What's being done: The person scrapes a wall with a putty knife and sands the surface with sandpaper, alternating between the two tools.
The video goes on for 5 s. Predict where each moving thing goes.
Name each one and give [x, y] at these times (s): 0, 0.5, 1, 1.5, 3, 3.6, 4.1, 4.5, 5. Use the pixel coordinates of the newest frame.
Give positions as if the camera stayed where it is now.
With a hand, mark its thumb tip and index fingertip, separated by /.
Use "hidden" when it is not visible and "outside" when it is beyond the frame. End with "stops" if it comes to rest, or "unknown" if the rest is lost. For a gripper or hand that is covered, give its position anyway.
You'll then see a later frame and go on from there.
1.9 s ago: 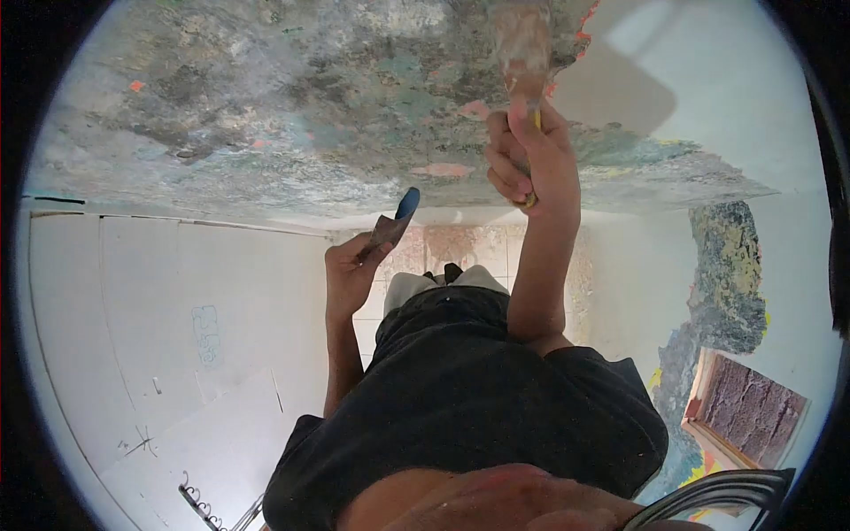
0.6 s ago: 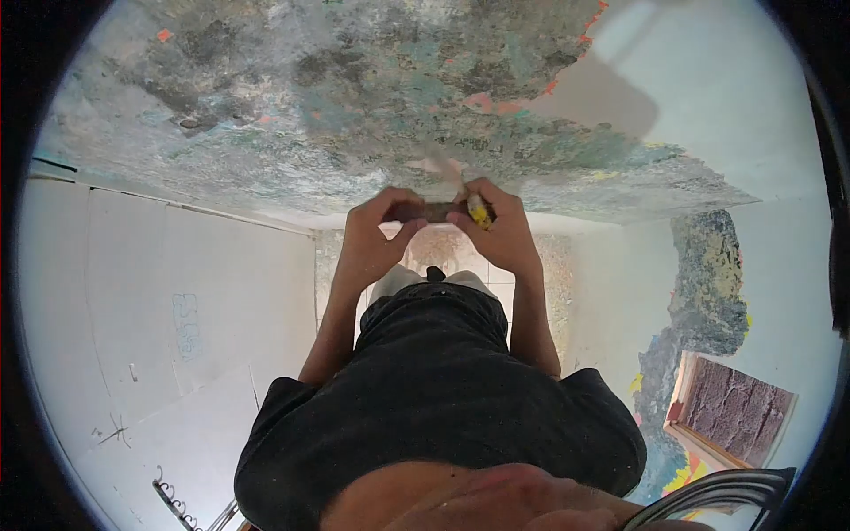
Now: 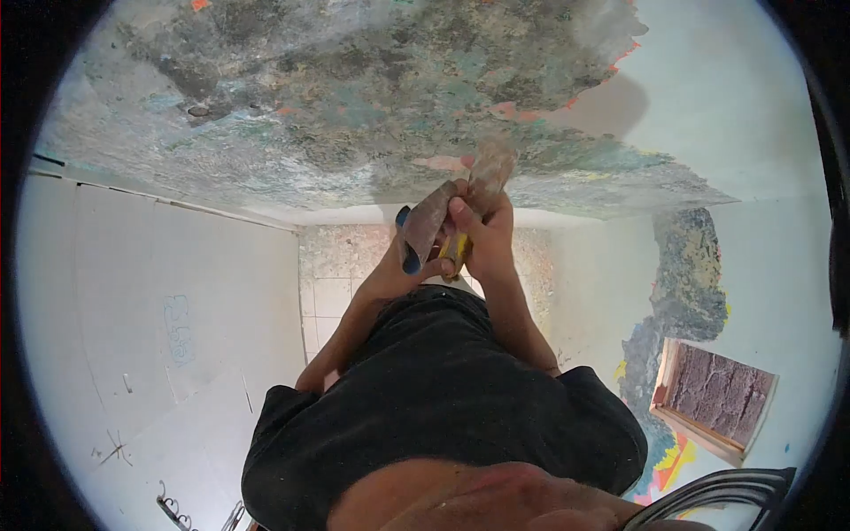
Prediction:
yellow-handled putty knife: [475, 202] [423, 276] [403, 146] [407, 138] [488, 156] [522, 134] [513, 119] [528, 123] [538, 120]
brown and blue sandpaper: [424, 226] [418, 202] [468, 222] [482, 214] [435, 202] [400, 213] [388, 221] stops
left hand: [449, 260]/[448, 226] [433, 293]/[440, 282] [407, 161]/[413, 160] [409, 152]/[409, 150] [433, 211]/[426, 201] [395, 213]/[389, 215] [371, 211]/[373, 205] [376, 205]/[381, 202] [390, 222]/[392, 210]
right hand: [452, 197]/[463, 167] [454, 178]/[472, 119] [499, 202]/[511, 187] [510, 198]/[519, 185] [447, 164]/[453, 163] [509, 167]/[504, 151] [502, 150]/[497, 130] [515, 148]/[508, 136] [547, 127]/[526, 125]

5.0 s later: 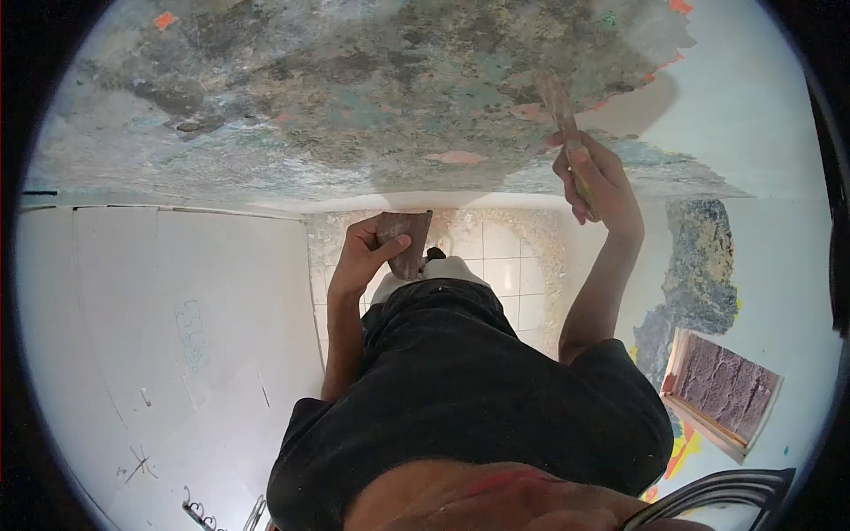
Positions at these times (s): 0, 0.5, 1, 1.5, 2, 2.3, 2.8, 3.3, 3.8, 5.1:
yellow-handled putty knife: [568, 133] [567, 115] [571, 111] [566, 106] [570, 109] [549, 103] [572, 116] [582, 122] [548, 104] [570, 105]
brown and blue sandpaper: [405, 240] [392, 239] [385, 235] [396, 235] [402, 234] [400, 239] [385, 235] [406, 231] [403, 231] [393, 232]
left hand: [407, 238]/[409, 224] [392, 241]/[388, 233] [383, 238]/[381, 227] [392, 239]/[392, 226] [400, 237]/[401, 219] [397, 243]/[399, 227] [386, 236]/[386, 223] [405, 234]/[406, 214] [402, 234]/[402, 221] [390, 232]/[392, 214]
right hand: [579, 143]/[554, 135] [567, 138]/[557, 104] [565, 140]/[561, 103] [563, 133]/[559, 100] [561, 140]/[561, 104] [547, 138]/[547, 102] [565, 140]/[565, 109] [573, 144]/[573, 113] [550, 136]/[547, 101] [559, 135]/[555, 99]

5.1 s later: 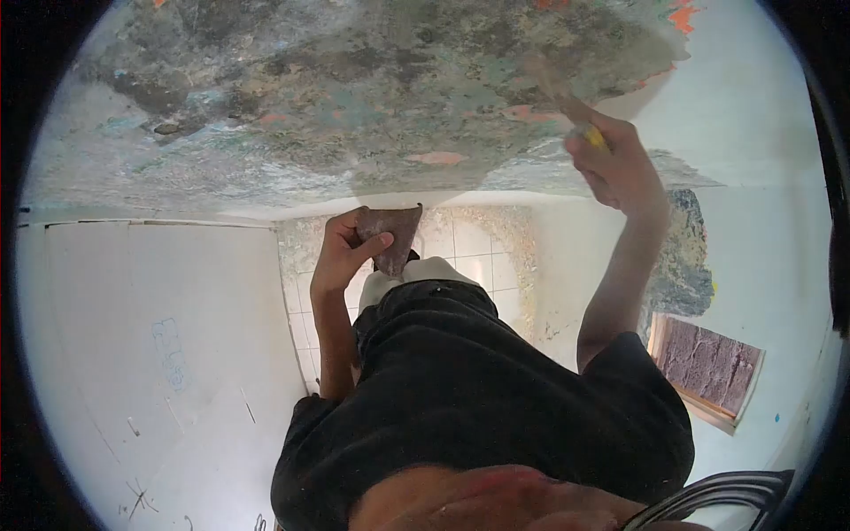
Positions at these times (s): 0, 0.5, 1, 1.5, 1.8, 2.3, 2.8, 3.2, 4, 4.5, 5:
yellow-handled putty knife: [574, 110] [577, 116] [570, 117] [561, 120] [559, 119] [550, 120] [550, 120] [556, 120] [552, 118] [528, 112] [544, 116]
brown and blue sandpaper: [390, 236] [377, 238] [393, 231] [397, 234] [396, 234] [405, 236] [395, 237] [411, 235] [408, 235] [414, 232] [392, 236]
left hand: [388, 236]/[389, 218] [374, 238]/[371, 224] [391, 232]/[389, 214] [394, 236]/[394, 219] [393, 238]/[392, 221] [402, 237]/[401, 222] [394, 241]/[391, 225] [407, 237]/[406, 221] [406, 239]/[404, 225] [412, 240]/[408, 230] [391, 238]/[384, 233]
right hand: [565, 139]/[557, 104] [566, 144]/[561, 108] [554, 142]/[556, 109] [558, 148]/[552, 120] [552, 145]/[545, 115] [546, 148]/[540, 119] [541, 146]/[535, 116] [549, 145]/[538, 122] [546, 145]/[534, 126] [528, 142]/[520, 116] [535, 147]/[535, 109]

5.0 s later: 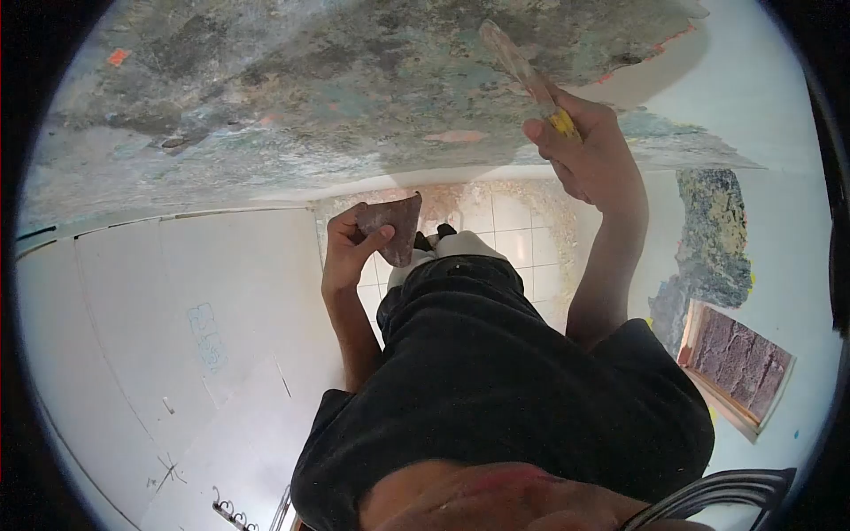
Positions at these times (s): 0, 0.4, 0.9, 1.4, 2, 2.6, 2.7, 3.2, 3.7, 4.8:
yellow-handled putty knife: [539, 92] [525, 87] [536, 92] [516, 92] [556, 96] [548, 91] [557, 98] [538, 92] [539, 105] [532, 101]
brown and blue sandpaper: [393, 226] [399, 221] [396, 224] [407, 223] [399, 223] [409, 227] [410, 228] [406, 232] [403, 230] [392, 235]
left hand: [392, 229]/[386, 223] [396, 224]/[393, 214] [395, 227]/[393, 215] [404, 228]/[401, 219] [395, 227]/[394, 212] [406, 231]/[408, 214] [407, 231]/[408, 212] [403, 229]/[400, 219] [398, 234]/[395, 224] [388, 239]/[384, 228]
right hand: [527, 129]/[531, 84] [515, 124]/[517, 80] [522, 128]/[528, 80] [506, 127]/[507, 82] [537, 126]/[540, 86] [530, 122]/[529, 86] [536, 124]/[532, 86] [526, 117]/[516, 85] [527, 120]/[512, 108] [517, 120]/[501, 105]

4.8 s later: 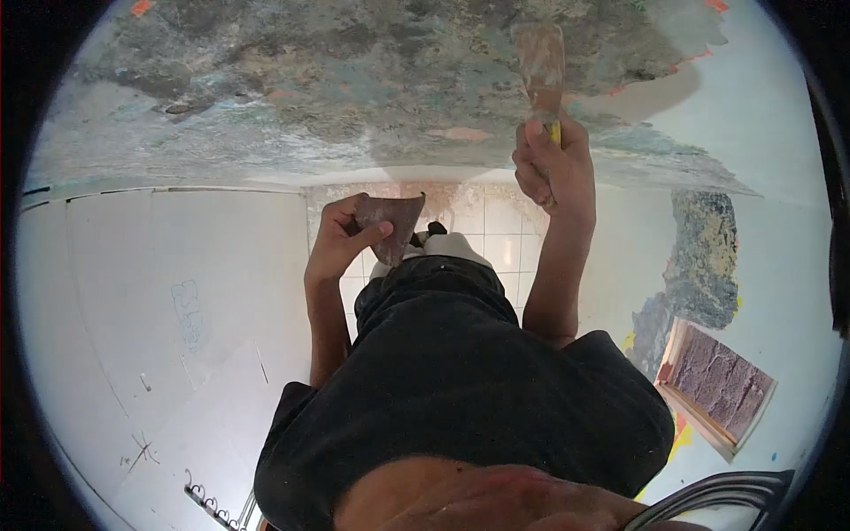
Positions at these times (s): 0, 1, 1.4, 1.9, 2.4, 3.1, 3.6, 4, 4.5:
yellow-handled putty knife: [547, 104] [535, 100] [537, 102] [533, 94] [533, 90] [516, 139] [542, 168] [585, 155] [550, 123]
brown and blue sandpaper: [390, 223] [394, 221] [395, 223] [400, 223] [400, 221] [415, 198] [505, 87] [481, 76] [440, 176]
left hand: [386, 227]/[383, 216] [391, 224]/[388, 215] [391, 226]/[388, 217] [399, 229]/[395, 219] [401, 229]/[397, 220] [412, 196]/[410, 182] [482, 106]/[512, 80] [466, 108]/[490, 80] [437, 191]/[444, 174]
right hand: [532, 120]/[517, 104] [519, 118]/[505, 97] [518, 122]/[509, 99] [513, 120]/[507, 88] [522, 124]/[515, 92] [511, 167]/[507, 132] [539, 196]/[539, 160] [587, 172]/[570, 146] [540, 146]/[528, 116]

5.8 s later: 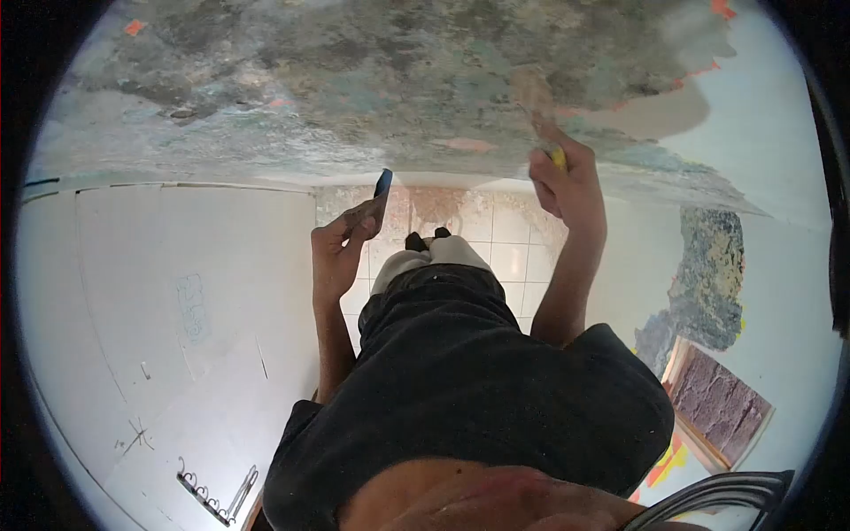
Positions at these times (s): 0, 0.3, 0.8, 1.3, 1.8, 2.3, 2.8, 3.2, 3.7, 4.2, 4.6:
yellow-handled putty knife: [546, 129] [547, 130] [548, 129] [563, 132] [570, 134] [568, 136] [580, 137] [599, 133] [606, 131] [581, 124] [611, 130]
brown and blue sandpaper: [371, 208] [376, 203] [376, 206] [380, 207] [383, 209] [378, 212] [371, 210] [375, 206] [389, 204] [382, 211] [375, 210]
right hand: [527, 146]/[522, 124] [530, 149]/[524, 129] [528, 151]/[521, 136] [546, 152]/[542, 147] [549, 152]/[542, 127] [546, 148]/[538, 130] [566, 154]/[561, 135] [592, 153]/[583, 129] [591, 158]/[581, 147] [574, 149]/[568, 122] [596, 152]/[594, 118]

